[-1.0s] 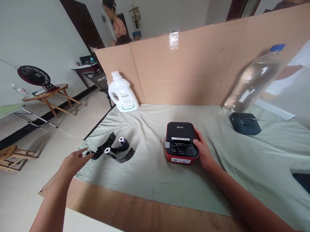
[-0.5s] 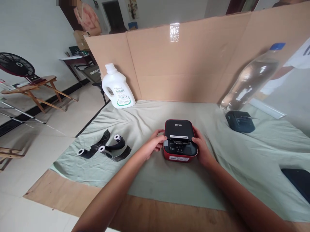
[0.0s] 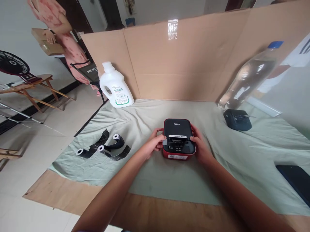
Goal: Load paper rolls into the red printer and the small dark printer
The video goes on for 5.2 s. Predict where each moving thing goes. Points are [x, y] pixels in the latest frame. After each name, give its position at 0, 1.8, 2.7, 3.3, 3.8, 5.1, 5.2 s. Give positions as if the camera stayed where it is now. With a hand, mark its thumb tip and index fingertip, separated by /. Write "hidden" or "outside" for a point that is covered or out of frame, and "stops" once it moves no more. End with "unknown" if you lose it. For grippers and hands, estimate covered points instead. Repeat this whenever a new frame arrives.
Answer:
red and black printer: [178, 139] [120, 112] stops
small dark printer: [237, 120] [237, 120] [237, 120] [204, 120] [177, 127] [177, 132] [178, 131]
left hand: [166, 138]/[165, 131] [110, 112]/[113, 113] [184, 164]/[189, 152] [184, 177]/[189, 160] [183, 179]/[188, 165] [168, 129]/[167, 126] [168, 129]/[168, 126]

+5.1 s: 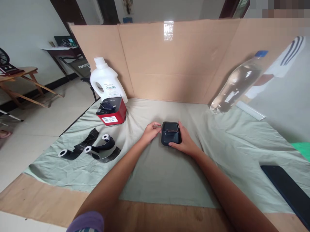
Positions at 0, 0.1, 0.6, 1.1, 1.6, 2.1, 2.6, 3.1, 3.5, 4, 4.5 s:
thin black paper roll: hidden hidden hidden hidden hidden hidden hidden [171, 128] [172, 127] [173, 123] [103, 168]
left hand: [162, 129]/[161, 126] [162, 129]/[162, 126] [163, 130]/[160, 132] [163, 130]/[160, 132] [163, 131]/[159, 132] [162, 130]/[162, 131] [159, 130]/[164, 124] [160, 127]/[164, 120] [169, 125]/[172, 124] [170, 126]/[171, 123] [110, 167]/[102, 166]

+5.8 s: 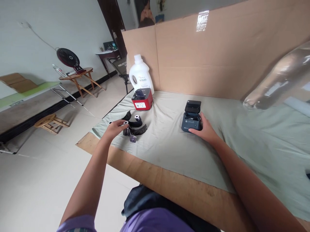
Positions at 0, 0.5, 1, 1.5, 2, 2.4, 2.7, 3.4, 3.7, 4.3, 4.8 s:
black paper roll with white core: [126, 124] [124, 122] [155, 113] [188, 118] [191, 116] [190, 117] [190, 119] [191, 118] [191, 118] hidden hidden
left hand: [128, 126]/[126, 122] [126, 123]/[123, 121] [160, 114]/[158, 104] [193, 124]/[185, 112] [191, 131]/[183, 122] [190, 133]/[186, 125] [190, 134]/[187, 126] [191, 135]/[193, 132] [192, 137]/[195, 141] [191, 139]/[195, 143] [192, 139]/[197, 142]
right hand: [189, 129]/[196, 112] [189, 129]/[196, 113] [193, 123]/[200, 109] [195, 117]/[192, 115] [196, 112]/[192, 111] [193, 118]/[190, 116] [191, 120]/[190, 119] [193, 111]/[200, 103] [198, 108]/[197, 105] [195, 118]/[196, 113] [194, 119]/[194, 114]

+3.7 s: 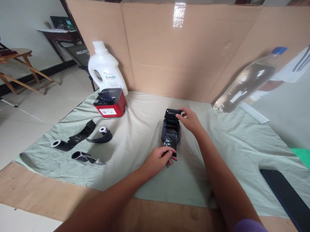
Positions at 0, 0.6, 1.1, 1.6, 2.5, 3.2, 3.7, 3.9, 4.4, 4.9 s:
red and black printer: [110, 103] [110, 103] [110, 103] [110, 103] [110, 103] [110, 103] [110, 103] [110, 103] [110, 103] [122, 103]
small dark printer: [171, 127] [171, 129] [170, 129] [170, 131] [171, 131] [232, 125] stops
left hand: [174, 151]/[176, 154] [173, 153]/[177, 157] [173, 154]/[178, 156] [168, 126]/[163, 120] [168, 129]/[166, 124] [231, 124]/[228, 122] [216, 127]/[207, 118] [178, 132]/[174, 123] [96, 98]/[94, 99] [115, 100]/[116, 95]
right hand: [177, 115]/[177, 112] [175, 126]/[175, 120] [174, 127]/[174, 120] [174, 129]/[174, 121] [176, 143]/[178, 125] [234, 136]/[240, 122] [239, 137]/[243, 124] [250, 141]/[254, 126] [138, 115]/[141, 105] [118, 114]/[132, 94]

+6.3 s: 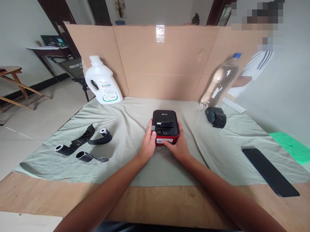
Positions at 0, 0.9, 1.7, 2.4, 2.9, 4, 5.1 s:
black paper roll with white core: hidden hidden hidden hidden [164, 128] [164, 122] [112, 122]
left hand: [154, 130]/[152, 119] [151, 131]/[155, 130] [150, 130]/[155, 130] [151, 130]/[155, 130] [154, 133]/[158, 121] stops
right hand: [162, 141]/[179, 121] [167, 139]/[175, 124] [166, 139]/[173, 126] [167, 138]/[173, 124] [176, 113]/[174, 102] [164, 124]/[163, 126] [114, 123]/[116, 117]

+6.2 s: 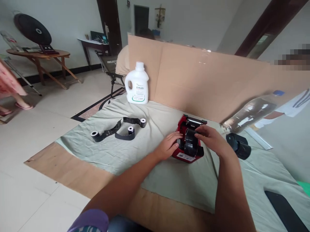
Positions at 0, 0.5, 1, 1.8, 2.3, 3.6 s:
thin black paper roll: [192, 134] [189, 138] [186, 139] [192, 142] hidden hidden
left hand: [179, 145]/[184, 138] [182, 157]/[187, 145] [182, 155]/[187, 144] [191, 142]/[189, 147] [197, 140]/[194, 142] [182, 139]/[186, 130]
right hand: [194, 134]/[194, 132] [192, 137]/[187, 135] [189, 139]/[184, 137] [210, 122]/[205, 120] [203, 142]/[202, 133] [201, 144]/[199, 134]

